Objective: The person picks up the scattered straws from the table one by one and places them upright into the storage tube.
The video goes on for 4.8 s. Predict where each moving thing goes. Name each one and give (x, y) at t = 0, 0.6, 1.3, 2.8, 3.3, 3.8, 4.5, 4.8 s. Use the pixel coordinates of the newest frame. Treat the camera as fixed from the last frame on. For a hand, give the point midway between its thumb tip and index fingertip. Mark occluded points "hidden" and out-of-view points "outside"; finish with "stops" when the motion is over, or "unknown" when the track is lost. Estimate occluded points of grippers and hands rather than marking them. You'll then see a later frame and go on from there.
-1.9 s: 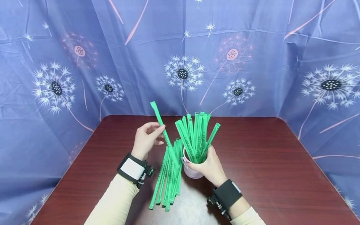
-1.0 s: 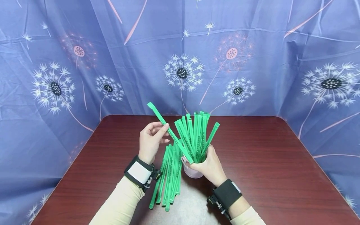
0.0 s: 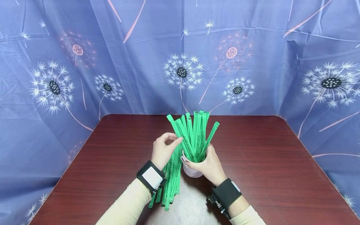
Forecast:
green wrapped straw: hidden hidden (161, 177) (166, 131) (174, 138) (180, 143) stops
left hand: (182, 138) (183, 145) (167, 155) (160, 113) (169, 122) (178, 134) (174, 149) (169, 156)

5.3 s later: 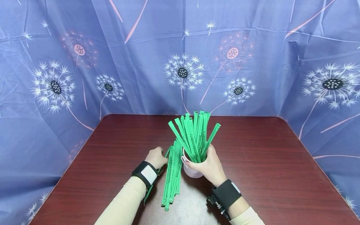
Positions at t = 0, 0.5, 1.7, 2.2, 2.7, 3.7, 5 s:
green wrapped straw: (157, 175) (163, 152) (180, 142) (184, 146) hidden hidden hidden
green wrapped straw: hidden hidden hidden hidden hidden (161, 174) (163, 128)
left hand: (166, 155) (163, 130) (177, 132) (182, 139) (179, 145) (169, 156) (160, 117)

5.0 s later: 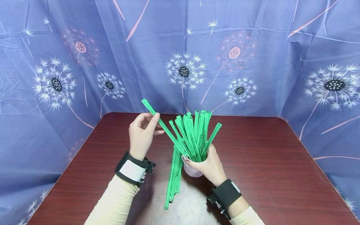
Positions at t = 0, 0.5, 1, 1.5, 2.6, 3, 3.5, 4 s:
green wrapped straw: (164, 128) (177, 136) (183, 143) hidden hidden hidden hidden hidden
green wrapped straw: (171, 179) (171, 179) (171, 179) (171, 179) (171, 178) (168, 175) (166, 162) (170, 141)
left hand: (161, 116) (175, 126) (181, 134) (184, 144) (176, 160) (173, 157) (172, 144) (168, 125)

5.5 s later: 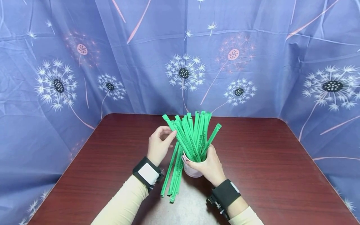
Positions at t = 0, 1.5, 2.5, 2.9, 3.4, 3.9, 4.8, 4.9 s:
green wrapped straw: (170, 169) (170, 169) (163, 160) (163, 140) (170, 131) (181, 142) hidden hidden
left hand: (177, 131) (177, 151) (169, 146) (167, 129) (171, 127) (184, 141) (186, 147) (185, 148)

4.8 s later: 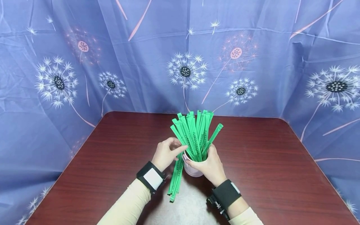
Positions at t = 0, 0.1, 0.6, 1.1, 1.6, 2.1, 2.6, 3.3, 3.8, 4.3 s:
green wrapped straw: hidden hidden hidden (175, 170) (173, 169) (169, 171) (171, 147) (167, 127) (176, 136) (183, 143)
left hand: (186, 146) (186, 147) (182, 149) (180, 159) (176, 158) (175, 162) (174, 140) (169, 125) (179, 136) (186, 146)

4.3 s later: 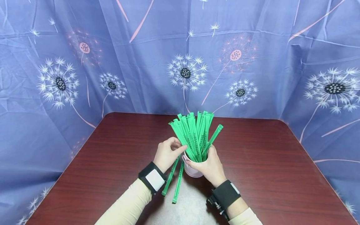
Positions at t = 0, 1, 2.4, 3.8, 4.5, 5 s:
green wrapped straw: (174, 169) (174, 169) (164, 140) (182, 143) hidden hidden
left hand: (186, 146) (178, 155) (168, 131) (186, 144) (183, 152) (181, 163)

